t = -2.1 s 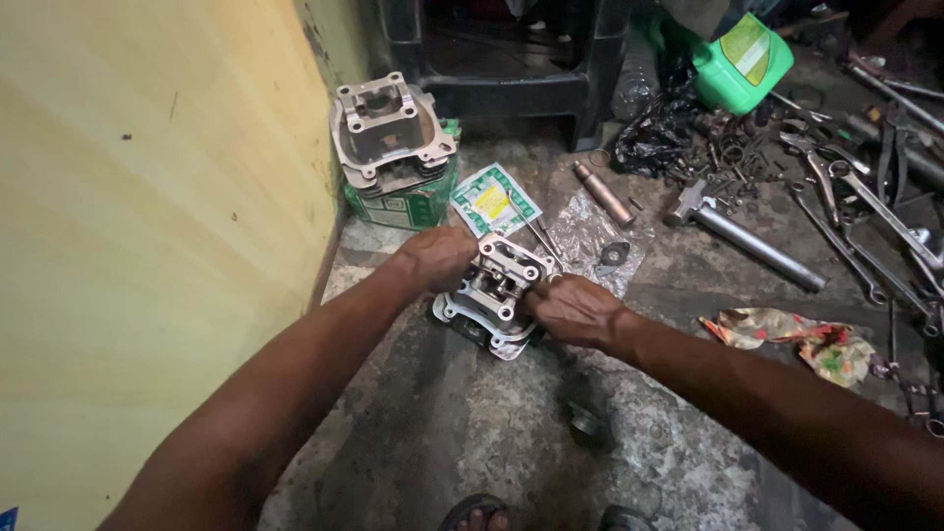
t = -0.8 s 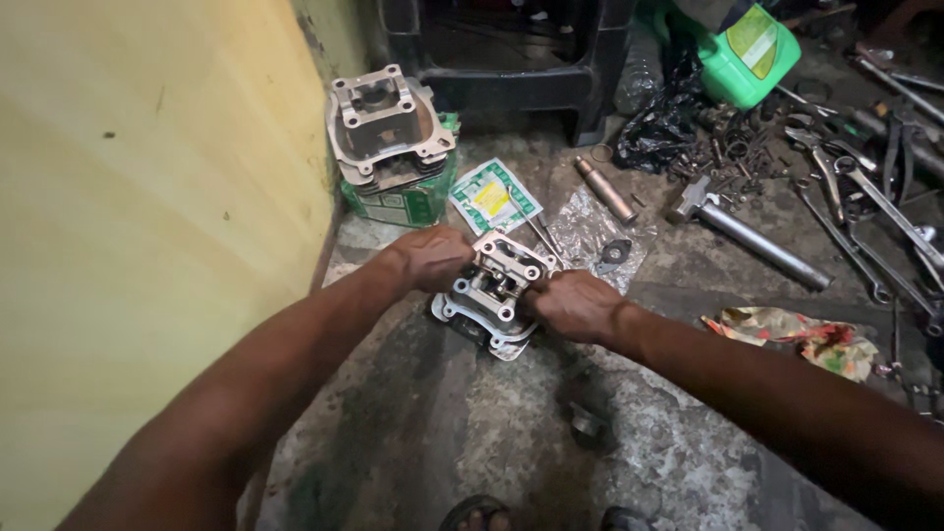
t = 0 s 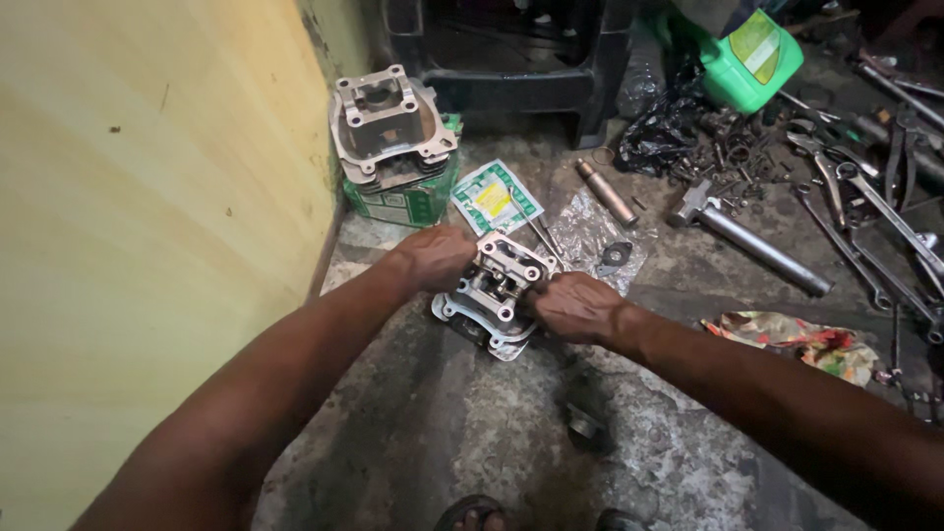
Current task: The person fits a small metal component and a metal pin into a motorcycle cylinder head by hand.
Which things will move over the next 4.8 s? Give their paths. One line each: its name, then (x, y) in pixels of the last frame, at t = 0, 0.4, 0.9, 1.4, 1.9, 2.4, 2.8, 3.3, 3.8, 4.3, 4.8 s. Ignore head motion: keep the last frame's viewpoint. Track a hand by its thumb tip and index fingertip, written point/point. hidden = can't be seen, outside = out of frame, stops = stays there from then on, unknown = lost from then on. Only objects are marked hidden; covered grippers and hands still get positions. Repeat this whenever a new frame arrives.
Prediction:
finned motorcycle cylinder head: (494, 295) (495, 295) (498, 300) (509, 299) (502, 294) (503, 292) (506, 297) (510, 297) (517, 326) (532, 305) (530, 309)
flanged metal intake pipe: (583, 422) (583, 422) (583, 422) (582, 367) (595, 263) (608, 265) stops
left hand: (450, 269)/(452, 266) (455, 280)/(455, 272) (471, 280)/(467, 268) (552, 312)/(488, 230) (552, 298)/(492, 236) (538, 287)/(470, 237) (507, 324)/(519, 248) (547, 310)/(475, 237) (498, 305)/(505, 264) (516, 276)/(519, 267) (522, 284)/(521, 275)
right hand: (547, 303)/(542, 305) (546, 307)/(535, 304) (557, 370)/(592, 367) (593, 354)/(582, 348) (609, 269)/(607, 272) (641, 276)/(642, 270) (626, 278)/(623, 270) (563, 272)/(569, 266) (560, 293)/(554, 287) (576, 276)/(578, 294) (637, 243)/(641, 240)

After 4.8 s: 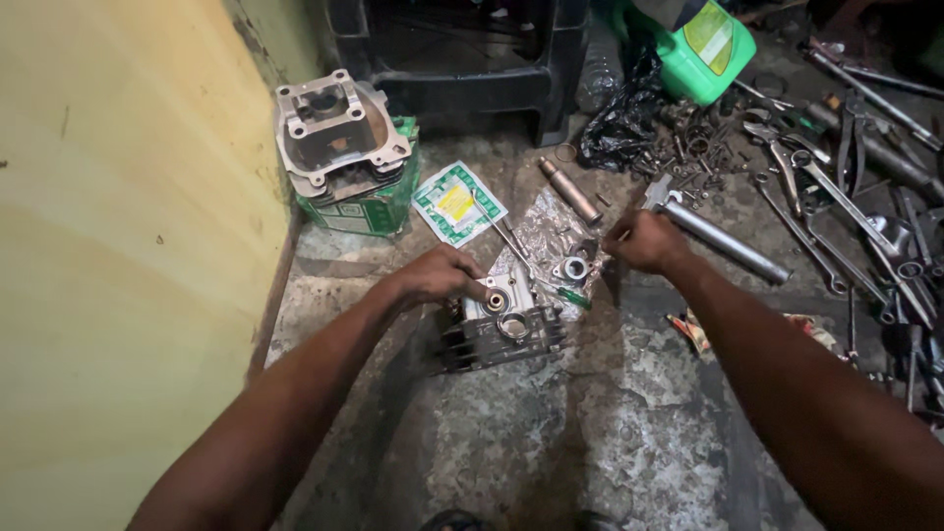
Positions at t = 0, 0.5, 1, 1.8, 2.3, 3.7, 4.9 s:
small metal retainer plate: hidden hidden (511, 255) (494, 281) hidden hidden hidden
left hand: (487, 297)/(487, 287) (485, 294)/(483, 283) (478, 291)/(483, 282) (481, 289)/(483, 286) (481, 280)/(492, 282) (492, 260)/(489, 262) (486, 259)/(482, 260)
right hand: (604, 246)/(609, 242) (583, 256)/(583, 250) (522, 266)/(510, 258) (504, 294)/(501, 280) (567, 244)/(570, 227) (603, 245)/(600, 234) (586, 265)/(585, 251)

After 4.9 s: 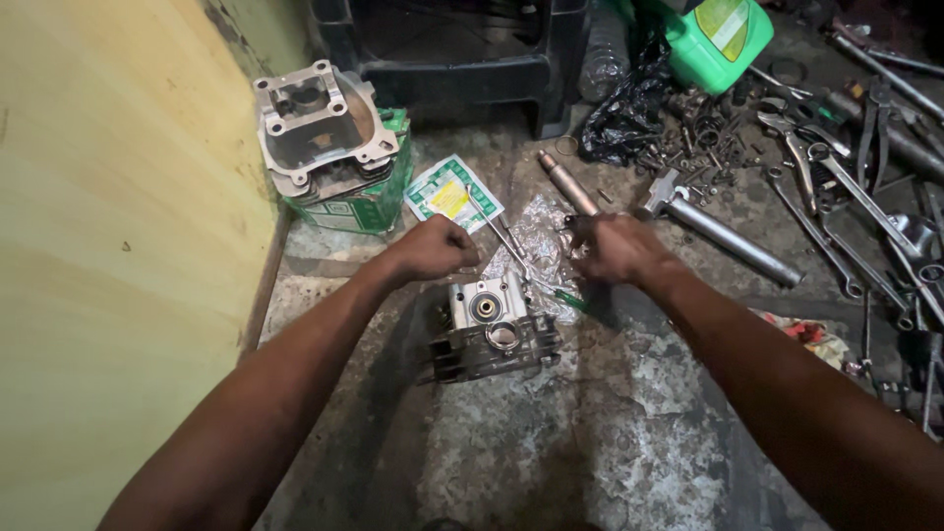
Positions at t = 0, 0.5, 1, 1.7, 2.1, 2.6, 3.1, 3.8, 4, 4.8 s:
small metal retainer plate: hidden hidden (494, 232) (478, 253) (477, 283) stops
small metal pin: hidden hidden hidden hidden hidden hidden hidden hidden (542, 258) (491, 259)
left hand: (473, 260)/(470, 260) (470, 258)/(468, 259) (497, 239)/(489, 252) (468, 258)/(473, 261) (468, 282)/(474, 279) (470, 290)/(476, 281) stops
right hand: (578, 266)/(579, 250) (570, 280)/(564, 271) (500, 238)/(492, 232) (503, 254)/(477, 247) (492, 285)/(491, 280) (490, 291)/(485, 283) (491, 294)/(488, 280) (548, 253)/(549, 238) (547, 267)/(547, 254) (505, 251)/(495, 247)

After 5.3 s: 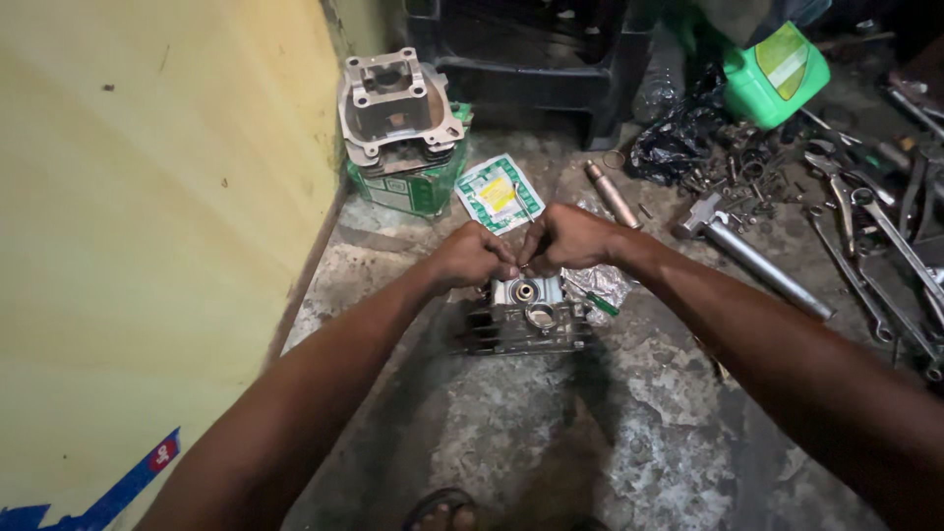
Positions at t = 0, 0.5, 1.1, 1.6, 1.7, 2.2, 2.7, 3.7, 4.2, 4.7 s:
left hand: (511, 274)/(511, 268) (495, 262)/(512, 263) (501, 277)/(510, 269) (497, 273)/(508, 268) (496, 274)/(508, 268) (499, 278)/(508, 267) (490, 271)/(508, 266) (492, 279)/(514, 264) (507, 282)/(520, 273) (505, 278)/(518, 271)
right hand: (536, 271)/(525, 264) (521, 272)/(521, 265) (525, 282)/(526, 280) (530, 279)/(508, 272) (535, 276)/(526, 270) (526, 273)/(507, 268) (522, 272)/(527, 278) (527, 268)/(541, 275) (590, 306)/(601, 297) (598, 273)/(607, 267)

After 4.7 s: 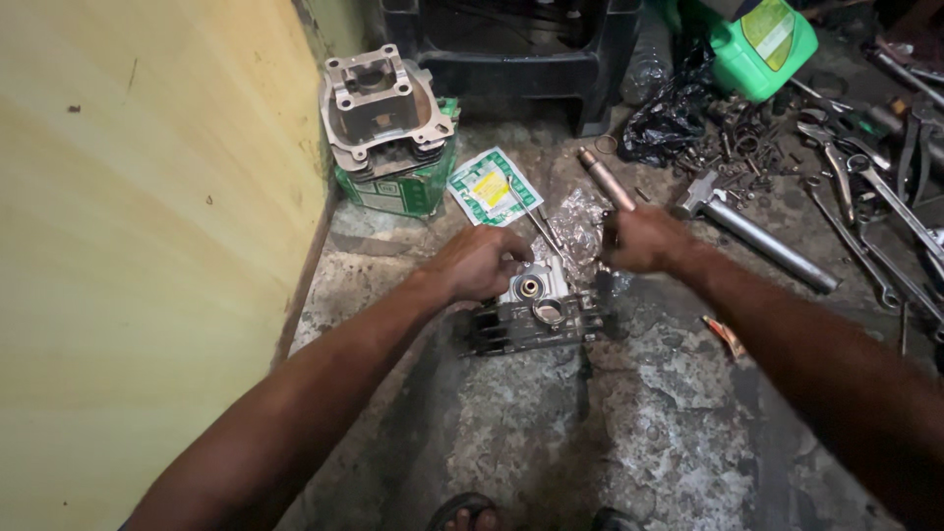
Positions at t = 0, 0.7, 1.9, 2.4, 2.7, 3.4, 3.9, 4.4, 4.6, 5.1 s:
green-handled screwdriver: hidden (555, 232) (530, 246) (519, 250) stops
right hand: (605, 259)/(612, 253) (566, 239)/(560, 233) (537, 245)/(530, 226) (523, 234)/(518, 233) (525, 239)/(519, 224) (522, 235)/(516, 225) (518, 243)/(521, 230) (519, 237)/(525, 233) (516, 240)/(517, 223) (522, 240)/(523, 236)

